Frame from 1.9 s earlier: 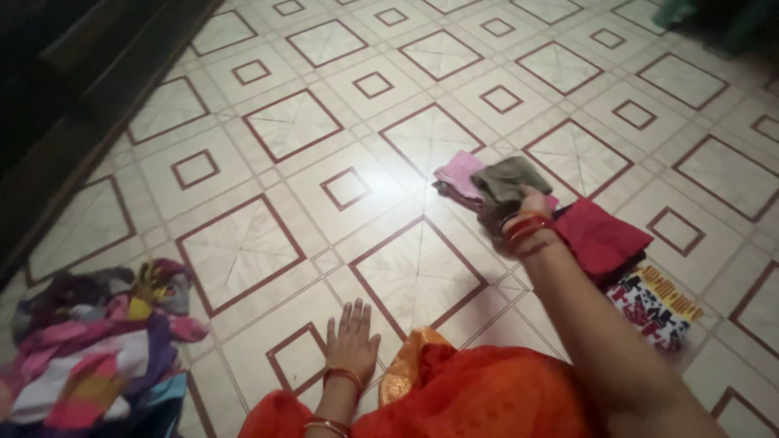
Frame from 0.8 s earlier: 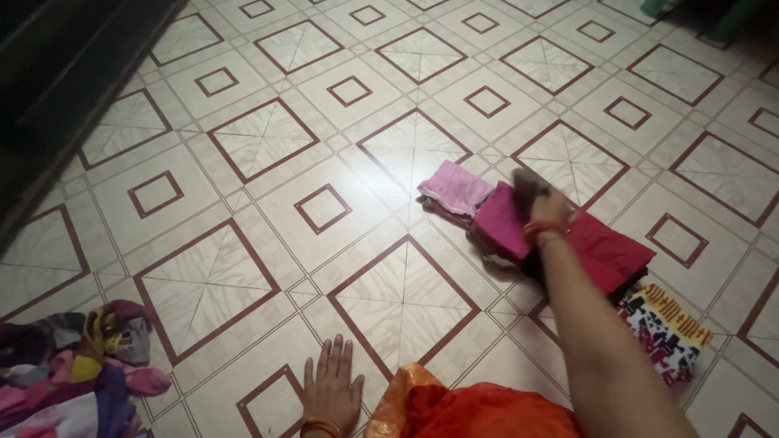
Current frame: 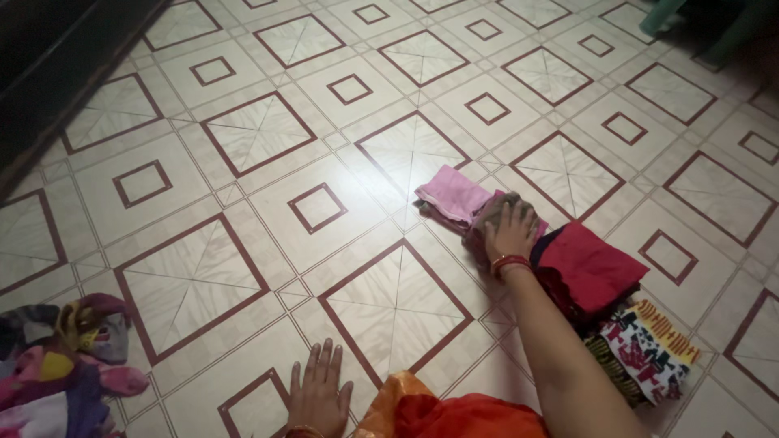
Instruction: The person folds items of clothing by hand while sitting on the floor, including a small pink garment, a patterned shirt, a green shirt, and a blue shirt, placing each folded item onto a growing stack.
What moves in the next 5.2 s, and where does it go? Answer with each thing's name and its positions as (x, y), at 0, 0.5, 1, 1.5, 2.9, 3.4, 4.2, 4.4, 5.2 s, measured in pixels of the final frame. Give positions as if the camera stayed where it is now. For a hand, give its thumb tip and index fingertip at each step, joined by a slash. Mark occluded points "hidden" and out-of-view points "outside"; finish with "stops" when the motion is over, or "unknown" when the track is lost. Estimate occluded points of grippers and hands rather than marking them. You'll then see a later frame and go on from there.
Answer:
olive green folded garment: (502, 212) (501, 216) (528, 246) stops
small red garment: hidden hidden outside outside outside (333, 402) (358, 407) (318, 383) (352, 413)
left hand: (348, 384)/(338, 343) (351, 385)/(340, 346) (360, 402)/(345, 361) outside/(332, 395) outside outside outside outside outside
right hand: (488, 222)/(510, 199) (482, 217)/(502, 197) (380, 429)/(380, 366) (378, 410)/(370, 365) outside/(325, 431) outside/(318, 437) outside outside outside

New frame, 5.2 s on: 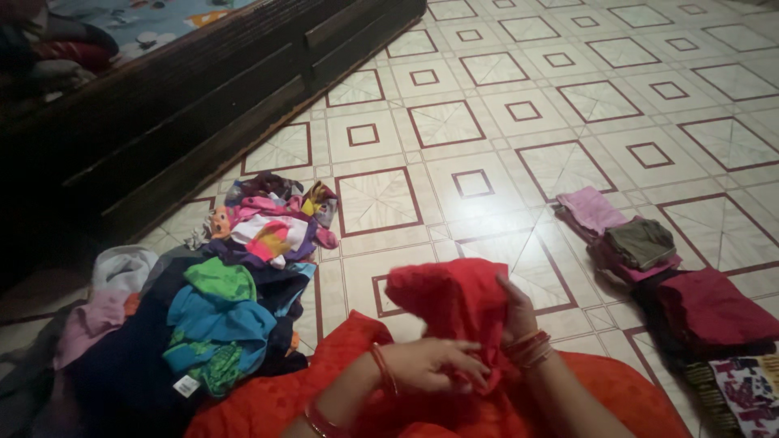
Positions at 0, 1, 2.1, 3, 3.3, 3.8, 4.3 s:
small red garment: (460, 304) (452, 303) (415, 304) (430, 264) (433, 273) (454, 279) (440, 285)
left hand: (445, 378)/(480, 382) (425, 288)/(435, 281) (369, 256)/(372, 249) (409, 284)/(410, 264) (407, 290)/(413, 272) (429, 308)/(395, 248) (409, 290)/(425, 269)
right hand: (499, 271)/(464, 270) (456, 305)/(457, 286) (464, 314)/(451, 319) (436, 303)/(422, 251) (420, 287)/(415, 253) (447, 218)/(455, 215) (479, 258)/(450, 255)

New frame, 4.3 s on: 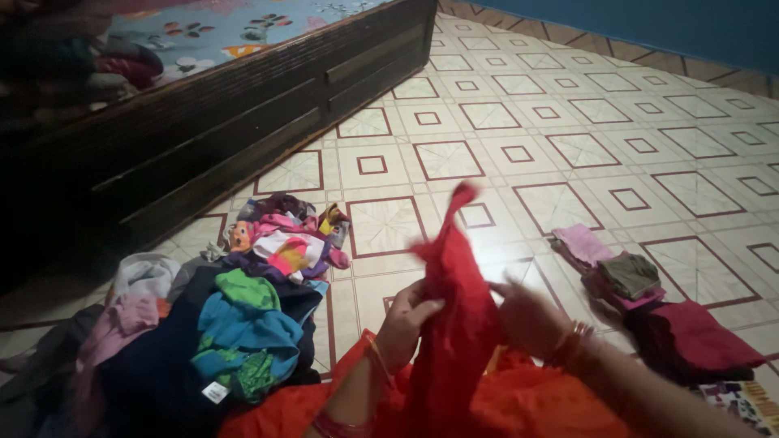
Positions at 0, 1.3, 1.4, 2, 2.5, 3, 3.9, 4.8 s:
small red garment: (456, 304) (463, 322) (463, 327) (473, 333) (480, 292) (500, 320) (470, 331) (475, 320)
left hand: (441, 301)/(454, 283) (447, 298)/(451, 288) (422, 286)/(425, 280) (470, 338)/(473, 316) (491, 323)/(492, 293) (511, 362)/(518, 341) (459, 311)/(453, 305) (446, 301)/(439, 292)
right hand: (504, 273)/(472, 273) (485, 325)/(474, 299) (492, 324)/(480, 299) (483, 331)/(473, 305) (504, 313)/(460, 303) (522, 308)/(473, 301) (509, 304)/(461, 309) (499, 307)/(489, 306)

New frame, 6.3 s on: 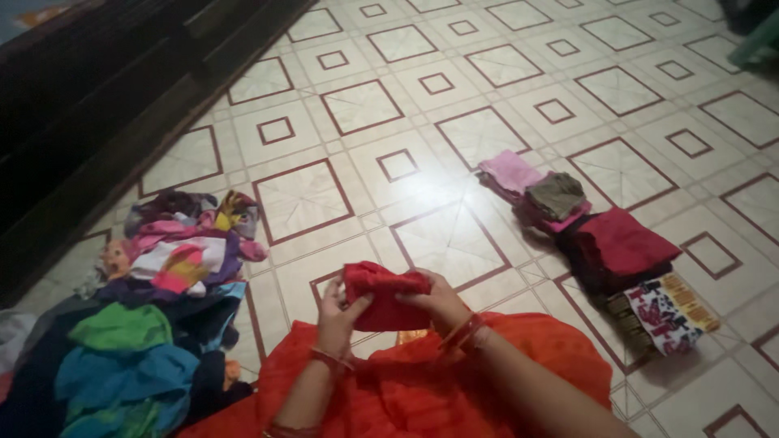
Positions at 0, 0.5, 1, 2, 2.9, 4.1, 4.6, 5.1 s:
small red garment: (386, 297) (417, 301) (443, 246) (625, 242) (636, 235) (611, 251) stops
left hand: (370, 292)/(357, 270) (408, 281)/(407, 249) (415, 292)/(406, 272) (414, 325)/(406, 290) (409, 329)/(403, 295) (419, 324)/(409, 291) (415, 329)/(405, 294) (402, 324)/(398, 296)
right hand: (400, 291)/(395, 277) (432, 268)/(405, 268) (457, 240)/(450, 233) (642, 242)/(626, 247) (616, 230)/(647, 217) (459, 243)/(472, 191) (423, 297)/(429, 250) (419, 282)/(412, 249)

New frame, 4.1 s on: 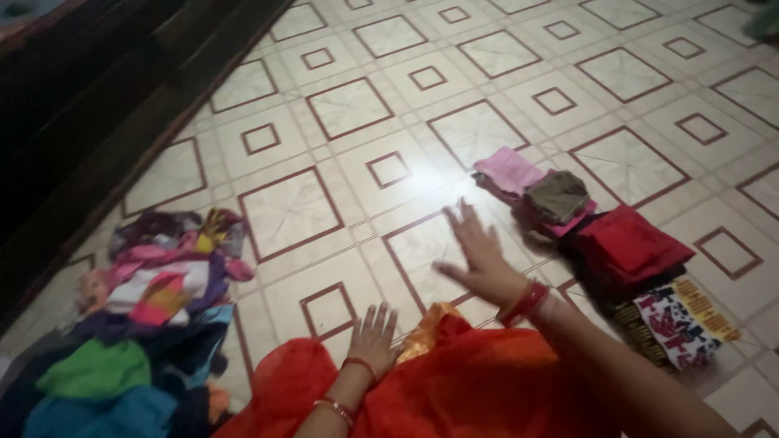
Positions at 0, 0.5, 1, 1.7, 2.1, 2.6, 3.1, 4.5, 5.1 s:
green shirt with blue sleeves: (100, 389) (100, 389) (100, 389) (97, 415) (140, 384) (366, 305) (375, 316) (368, 320) (377, 328)
left hand: (403, 346)/(393, 310) (400, 352)/(388, 314) (385, 347)/(381, 316) (157, 416)/(102, 364) (173, 351)/(165, 333) (318, 310)/(318, 288) (377, 370)/(346, 306) (272, 335)/(281, 313) (296, 334)/(298, 319)
right hand: (436, 267)/(449, 209) (406, 318)/(410, 267) (398, 306)/(388, 272) (395, 315)/(382, 280) (392, 319)/(379, 281) (380, 336)/(360, 317) (403, 305)/(374, 306) (410, 303)/(407, 284) (412, 298)/(407, 288)

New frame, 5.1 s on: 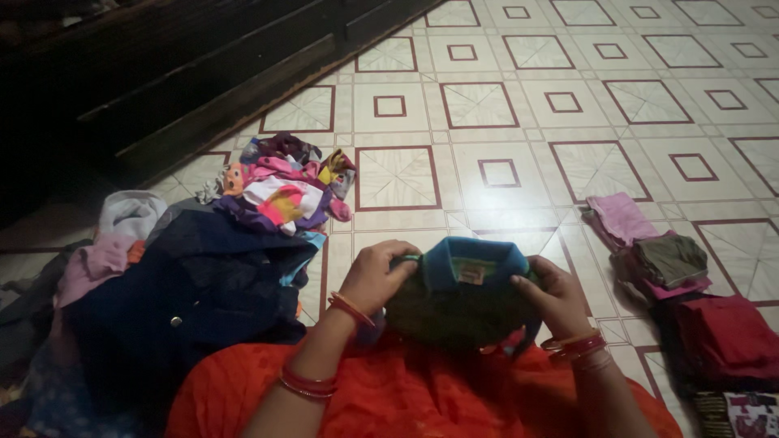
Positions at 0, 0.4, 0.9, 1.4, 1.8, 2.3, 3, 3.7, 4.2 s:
green shirt with blue sleeves: (465, 298) (469, 287) (482, 222) (445, 260) (446, 257) (442, 257) (447, 256) (453, 253) (450, 260)
left hand: (415, 265)/(419, 254) (407, 256)/(412, 259) (393, 206)/(401, 196) (359, 255)/(356, 251) (397, 268)/(382, 248) (353, 251)/(350, 249) (420, 241)/(412, 229) (476, 284)/(476, 277) (431, 233)/(412, 215)
right hand: (516, 280)/(511, 270) (537, 277)/(524, 276) (554, 231)/(555, 227) (532, 294)/(545, 279) (535, 299)/(568, 274) (531, 305)/(566, 288) (533, 296)/(549, 273) (488, 272)/(491, 261) (484, 291)/(483, 287)

